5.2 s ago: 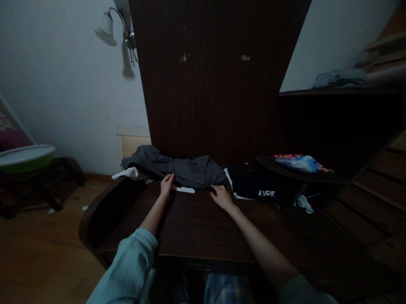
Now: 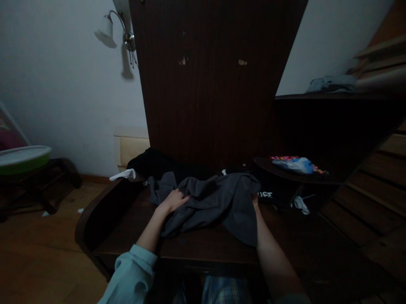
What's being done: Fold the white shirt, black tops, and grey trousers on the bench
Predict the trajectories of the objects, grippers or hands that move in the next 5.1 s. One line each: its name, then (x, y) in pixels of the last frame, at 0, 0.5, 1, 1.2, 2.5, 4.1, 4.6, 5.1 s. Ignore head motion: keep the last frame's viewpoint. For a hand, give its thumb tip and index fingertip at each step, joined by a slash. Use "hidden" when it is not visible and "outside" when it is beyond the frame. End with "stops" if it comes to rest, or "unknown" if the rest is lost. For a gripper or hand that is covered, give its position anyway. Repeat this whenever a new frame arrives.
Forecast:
grey garment: (206, 201) (204, 219) (197, 195) (192, 197) (188, 195) (193, 204) (198, 207) (197, 211)
left hand: (191, 197)/(191, 199) (199, 211)/(200, 218) (163, 175)/(178, 176) (167, 176)/(179, 179) (161, 177)/(169, 177) (162, 178)/(172, 181) unknown

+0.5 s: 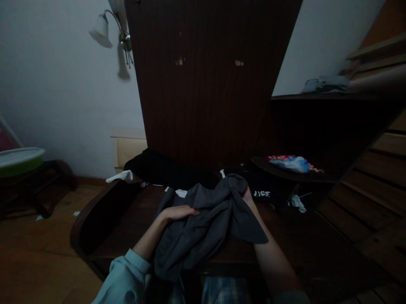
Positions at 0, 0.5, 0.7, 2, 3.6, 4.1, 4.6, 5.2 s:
grey garment: (203, 220) (195, 196) (191, 197) (187, 195) (192, 204) (196, 208) (196, 211) (195, 217)
left hand: (198, 211)/(199, 219) (162, 176)/(176, 176) (165, 176)/(178, 179) (159, 178)/(167, 178) (160, 178)/(170, 181) unknown

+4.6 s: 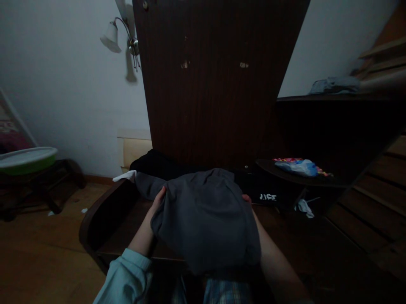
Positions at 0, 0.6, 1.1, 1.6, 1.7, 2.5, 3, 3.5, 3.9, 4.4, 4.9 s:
grey garment: (198, 212) (197, 217) (199, 224) (200, 227) (202, 228) (204, 237) (203, 237) (204, 238) (204, 239) (205, 234) (207, 236)

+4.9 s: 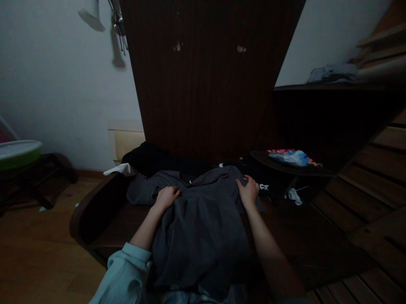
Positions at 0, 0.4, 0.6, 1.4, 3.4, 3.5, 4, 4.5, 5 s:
grey garment: (202, 226) (200, 226) (200, 225) (209, 227) stops
left hand: (179, 191)/(179, 192) (182, 196)/(180, 190) (180, 193)/(178, 183) (186, 192)/(186, 195) unknown
right hand: (238, 180)/(243, 176) (239, 177)/(241, 178) (244, 168)/(245, 169) (192, 184)/(193, 176) (194, 177)/(199, 168) (194, 177)/(197, 169) (187, 191)/(189, 192) (191, 190)/(193, 187) (193, 187)/(193, 184)

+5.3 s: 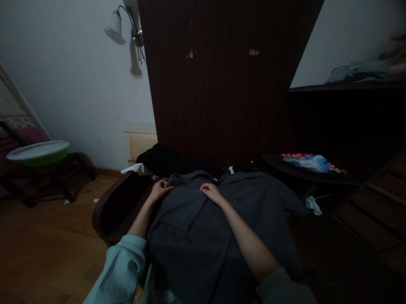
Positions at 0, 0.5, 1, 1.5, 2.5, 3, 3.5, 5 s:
left hand: (173, 187)/(167, 187) (176, 187)/(172, 184) (174, 186)/(171, 183) (174, 185)/(169, 181) (174, 187)/(174, 184) (168, 170)/(171, 173) (171, 177)/(174, 180) (175, 179)/(171, 178)
right hand: (202, 191)/(200, 192) (205, 187)/(203, 190) (207, 188)/(204, 191) (209, 190)/(207, 193) (186, 189)/(187, 186) (204, 193)/(203, 190) (207, 192)/(208, 188) (197, 200)/(198, 201)

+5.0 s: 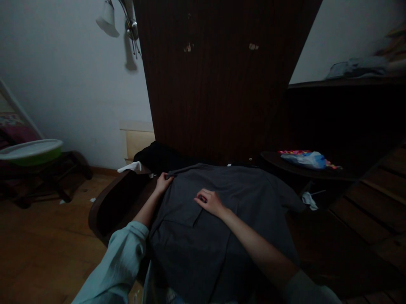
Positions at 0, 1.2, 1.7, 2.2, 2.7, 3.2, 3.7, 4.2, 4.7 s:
grey garment: (221, 230) (221, 228) (221, 227) (220, 228) (228, 215) (232, 231) (237, 233) (236, 232) (232, 228)
left hand: (174, 178)/(169, 177) (155, 221)/(159, 218) (162, 209)/(156, 204) (162, 214)/(165, 208) (162, 217)/(166, 210) (193, 224)/(202, 209) (197, 246)/(194, 241) (225, 291)/(226, 277) (202, 174)/(206, 169)
right hand: (197, 198)/(197, 199) (205, 193)/(204, 191) (200, 199)/(198, 198) (179, 190)/(179, 191) (165, 183)/(166, 177) (186, 165)/(188, 164) (217, 185)/(218, 182) (215, 181)/(211, 180) (213, 182)/(210, 176)

